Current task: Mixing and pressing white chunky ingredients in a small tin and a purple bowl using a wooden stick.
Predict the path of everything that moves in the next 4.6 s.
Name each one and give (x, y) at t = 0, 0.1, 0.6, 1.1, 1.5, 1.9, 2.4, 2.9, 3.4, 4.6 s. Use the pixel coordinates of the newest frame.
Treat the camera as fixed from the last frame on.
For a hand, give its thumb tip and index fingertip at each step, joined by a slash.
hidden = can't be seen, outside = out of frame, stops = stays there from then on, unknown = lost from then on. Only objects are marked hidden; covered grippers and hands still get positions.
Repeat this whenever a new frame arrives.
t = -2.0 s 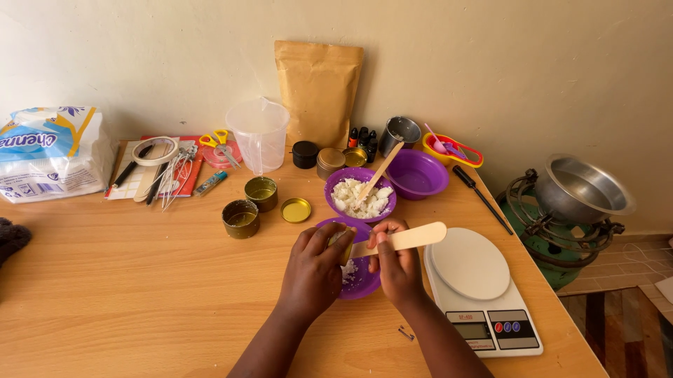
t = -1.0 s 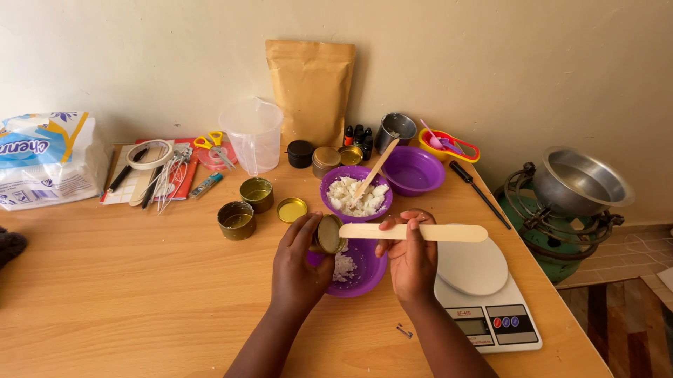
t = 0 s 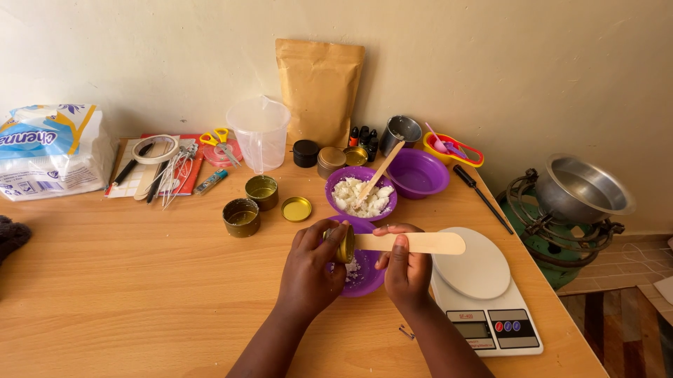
small gold tin with white wax: (343, 244) (343, 243) (342, 243) (336, 240) (341, 241) (337, 238) (331, 234) (326, 231) (311, 223) (306, 224)
flat wooden stick: (408, 243) (411, 241) (419, 235) (429, 232) (425, 236) (416, 240) (405, 245) (392, 245) (419, 233) (373, 242)
purple bowl with a few white crumbs: (351, 259) (351, 259) (351, 259) (351, 259) (351, 259) (351, 259) (351, 259) (351, 259) (351, 259) (314, 260)
left hand: (334, 260)/(346, 222) (334, 261)/(347, 223) (331, 262)/(344, 223) (325, 257)/(334, 220) (326, 257)/(339, 224) (325, 255)/(334, 220) (324, 251)/(325, 216) (328, 247)/(316, 210) (334, 235)/(289, 207) (326, 236)/(284, 208)
right hand: (404, 238)/(389, 231) (409, 236)/(393, 229) (420, 231)/(406, 226) (430, 221)/(424, 221) (414, 224)/(414, 228) (406, 229)/(404, 236) (390, 236)/(393, 244) (375, 235)/(378, 238) (419, 215)/(413, 228) (366, 234)/(359, 244)

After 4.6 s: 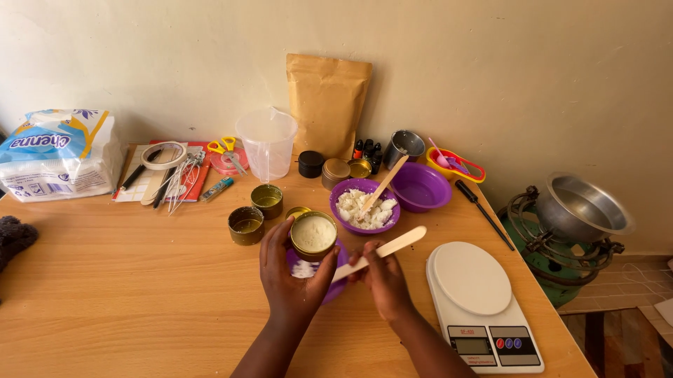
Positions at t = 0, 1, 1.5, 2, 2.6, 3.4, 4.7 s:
small gold tin with white wax: (313, 235) (364, 290) (352, 278) stops
flat wooden stick: (376, 255) (445, 244) (432, 246) (396, 256) (392, 247) (407, 248) (397, 249)
purple bowl with a few white crumbs: (318, 271) (268, 255) stops
left hand: (332, 247)/(292, 219) (359, 312)/(361, 277) (349, 299)/(346, 254) (355, 305)/(352, 259) (365, 301)/(360, 268) (365, 303)/(356, 267) (365, 305)/(354, 268)
right hand: (370, 247)/(363, 256) (456, 229)/(439, 238) (436, 234)/(420, 231) (400, 254)/(373, 245) (385, 239)/(367, 253) (396, 238)/(386, 251) (392, 243)/(382, 251)

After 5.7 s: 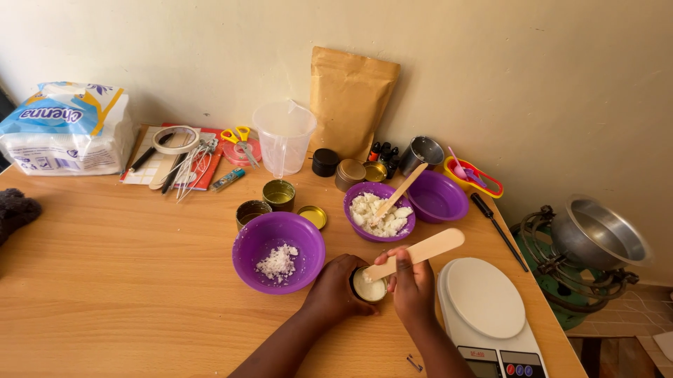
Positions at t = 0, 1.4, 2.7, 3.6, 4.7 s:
left hand: (377, 316)/(366, 273) (375, 308)/(365, 267) (371, 305)/(373, 270) stops

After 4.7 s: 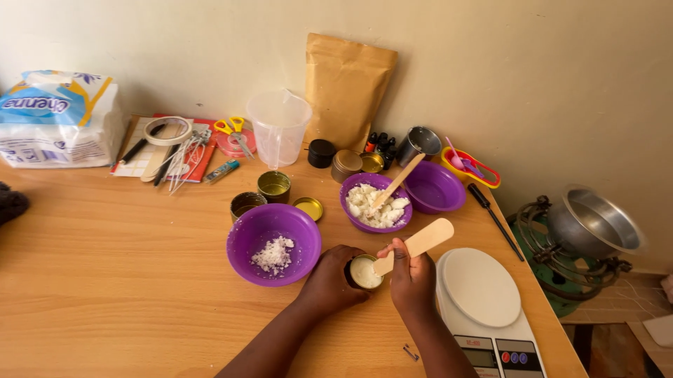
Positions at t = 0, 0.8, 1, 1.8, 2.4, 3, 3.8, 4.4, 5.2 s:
flat wooden stick: (413, 246) (411, 248) (410, 248) (418, 246) (410, 244) (400, 249) (405, 251) (406, 246) (395, 255)
right hand: (398, 242)/(382, 257) (397, 244)/(380, 258) (395, 244)/(378, 258) (406, 238)/(392, 250) (395, 240)/(379, 259) (383, 248)/(372, 263) (387, 248)/(371, 257) (390, 243)/(375, 257) (379, 254)/(368, 260)

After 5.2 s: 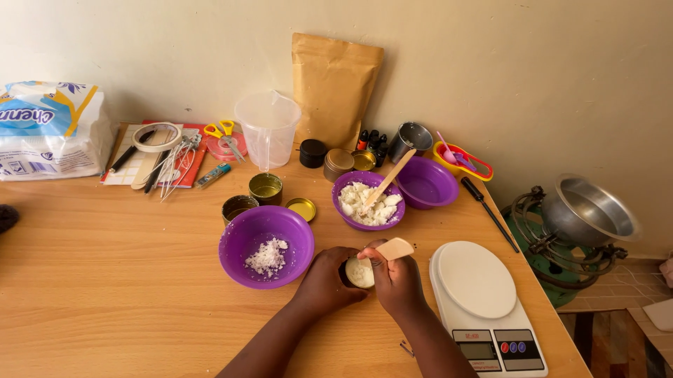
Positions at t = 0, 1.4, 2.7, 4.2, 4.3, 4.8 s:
flat wooden stick: (387, 252) (394, 247) (397, 242) (406, 241) (404, 242) (400, 243)
right hand: (371, 251)/(361, 258) (373, 249)/(361, 257) (374, 243)/(375, 256) (385, 237)/(384, 249) (384, 237)/(384, 249) (377, 240)/(377, 253)

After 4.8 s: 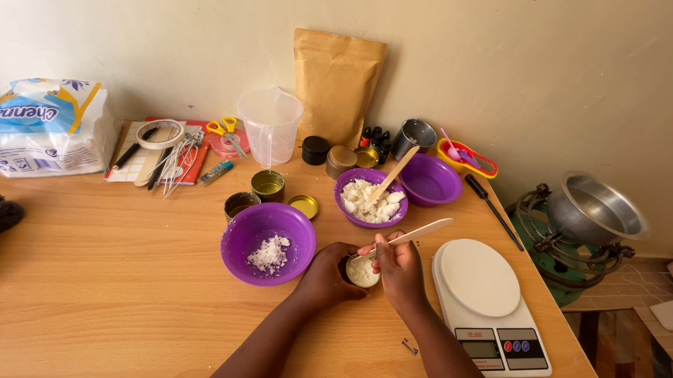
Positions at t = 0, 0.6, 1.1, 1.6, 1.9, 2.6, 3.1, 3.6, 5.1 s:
flat wooden stick: (403, 239) (401, 244) (399, 244) (385, 245) (392, 249) (400, 242) (405, 241) (425, 240) (406, 242)
left hand: (368, 296)/(363, 256) (361, 295)/(365, 256) (361, 294)/(367, 254) (362, 292)/(361, 269) (365, 292)/(369, 259) (363, 295)/(369, 259) (365, 295)/(366, 255) (370, 294)/(349, 256) (368, 292)/(357, 246)
right hand: (379, 237)/(379, 250) (376, 244)/(375, 255) (373, 246)/(374, 256) (360, 252)/(362, 268) (366, 256)/(373, 270) (371, 252)/(375, 262) (380, 244)/(379, 257) (398, 236)/(397, 247) (383, 240)/(382, 248)

